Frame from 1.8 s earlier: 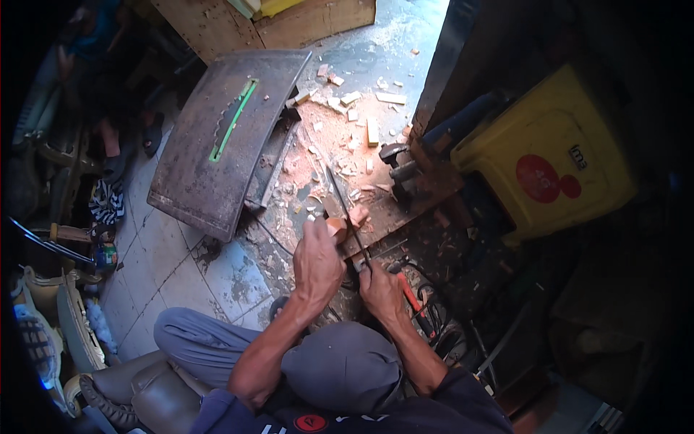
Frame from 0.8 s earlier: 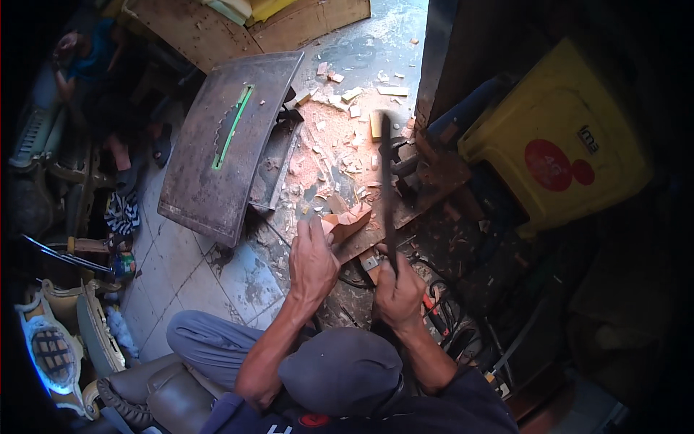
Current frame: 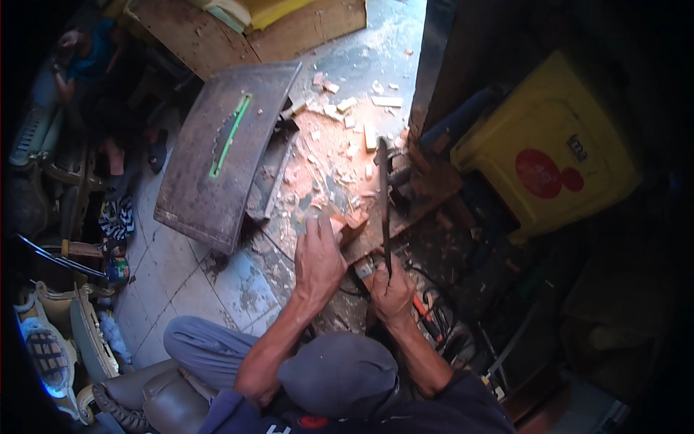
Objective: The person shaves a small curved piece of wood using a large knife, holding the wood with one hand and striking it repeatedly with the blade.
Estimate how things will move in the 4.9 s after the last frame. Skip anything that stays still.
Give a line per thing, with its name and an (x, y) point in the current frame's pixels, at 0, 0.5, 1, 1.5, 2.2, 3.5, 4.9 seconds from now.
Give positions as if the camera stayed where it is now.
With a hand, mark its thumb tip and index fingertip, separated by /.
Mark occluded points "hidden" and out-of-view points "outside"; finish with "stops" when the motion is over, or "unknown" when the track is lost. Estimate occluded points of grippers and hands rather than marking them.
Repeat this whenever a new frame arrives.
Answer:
large dark-bladed knife: (385, 214) (363, 224) (361, 228) (380, 217) (363, 236) (353, 232) (329, 237)
curved reddish wood piece: (343, 226) (344, 228) (348, 239) (349, 239) (359, 237) (352, 236) (338, 256)
left hand: (336, 237)/(330, 220) (334, 237)/(324, 217) (345, 233)/(328, 213) (358, 233)/(346, 226) (362, 238)/(353, 223) (353, 250)/(350, 227) (322, 272)/(324, 249)
right hand: (376, 272)/(379, 255) (372, 273)/(374, 260) (381, 281)/(383, 260) (382, 276)/(382, 259) (374, 282)/(374, 269) (371, 282)/(371, 272) (363, 284)/(362, 268)

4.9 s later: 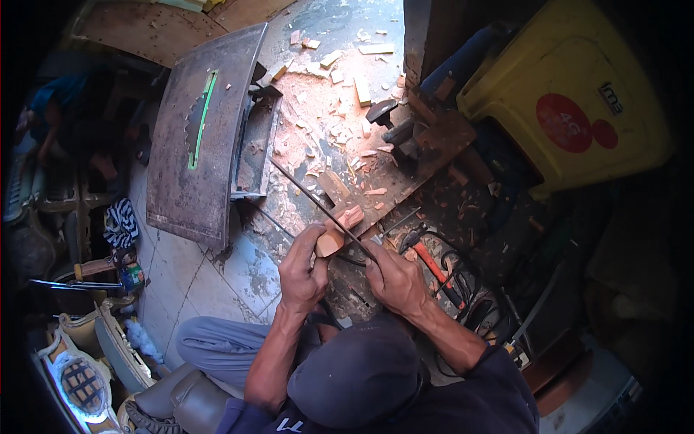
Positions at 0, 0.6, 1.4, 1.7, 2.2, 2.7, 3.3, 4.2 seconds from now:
large dark-bladed knife: (325, 212) (357, 184) (329, 216) (335, 211) (337, 214) (336, 205) (342, 201) (383, 174)
curved reddish wood piece: (338, 231) (345, 242) (327, 222) (331, 219) (330, 220) (332, 213) (338, 216) (346, 223)
left hand: (324, 251)/(321, 227) (336, 274)/(315, 238) (326, 236)/(316, 221) (329, 234)/(318, 221) (329, 233)/(317, 220) (327, 228)/(314, 214) (323, 234)/(321, 214) (329, 198)/(348, 200)
right hand: (371, 261)/(367, 242) (364, 258)/(365, 225) (368, 266)/(365, 253) (374, 270)/(372, 253) (374, 265)/(372, 246) (375, 259)/(374, 238) (375, 258)/(377, 249) (367, 231)/(377, 205)

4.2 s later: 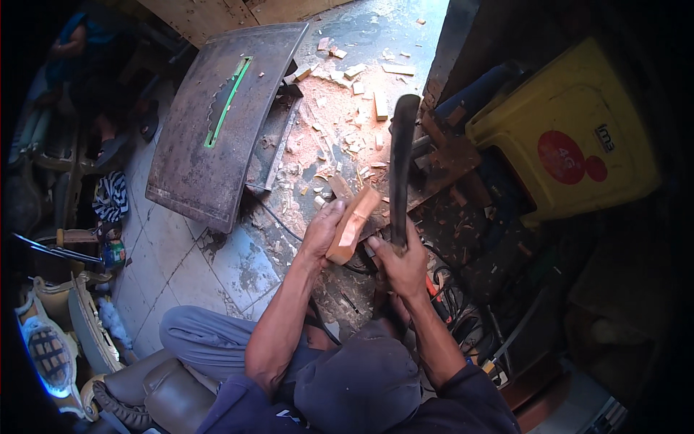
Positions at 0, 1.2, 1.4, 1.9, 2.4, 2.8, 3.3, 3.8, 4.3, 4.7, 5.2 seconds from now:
large dark-bladed knife: (399, 182) (506, 271) (373, 196) (369, 184) (422, 191) (474, 233) (381, 206) (390, 180) (392, 197) (389, 197) (450, 185)
curved reddish wood piece: (352, 226) (378, 205) (383, 201) (369, 207) (380, 208) (383, 205) (398, 209) (377, 197) (379, 200) (383, 206) (365, 204)
left hand: (340, 199)/(357, 204) (358, 226)/(353, 209) (361, 216)/(353, 202) (350, 224)/(343, 209) (360, 232)/(352, 217) (361, 232)/(356, 211) (372, 232)/(364, 215) (365, 209)/(350, 194) (358, 220)/(356, 197) (359, 226)/(362, 201) (345, 226)/(344, 199)
right hand: (378, 234)/(388, 210) (403, 257)/(405, 242) (395, 232)/(401, 228) (393, 248)/(390, 227) (399, 259)/(402, 253) (407, 255)/(407, 236) (405, 252)/(410, 243) (402, 236)/(403, 219) (406, 250)/(409, 234) (407, 255)/(411, 242) (410, 261)/(410, 243)

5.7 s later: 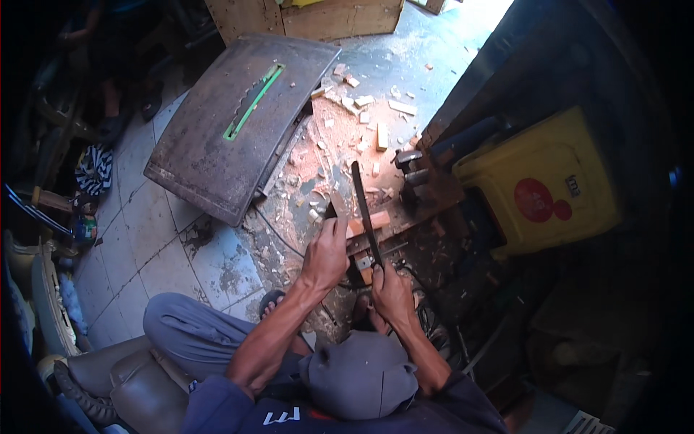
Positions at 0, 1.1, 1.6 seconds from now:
large dark-bladed knife: (367, 220) (381, 222) (406, 215)

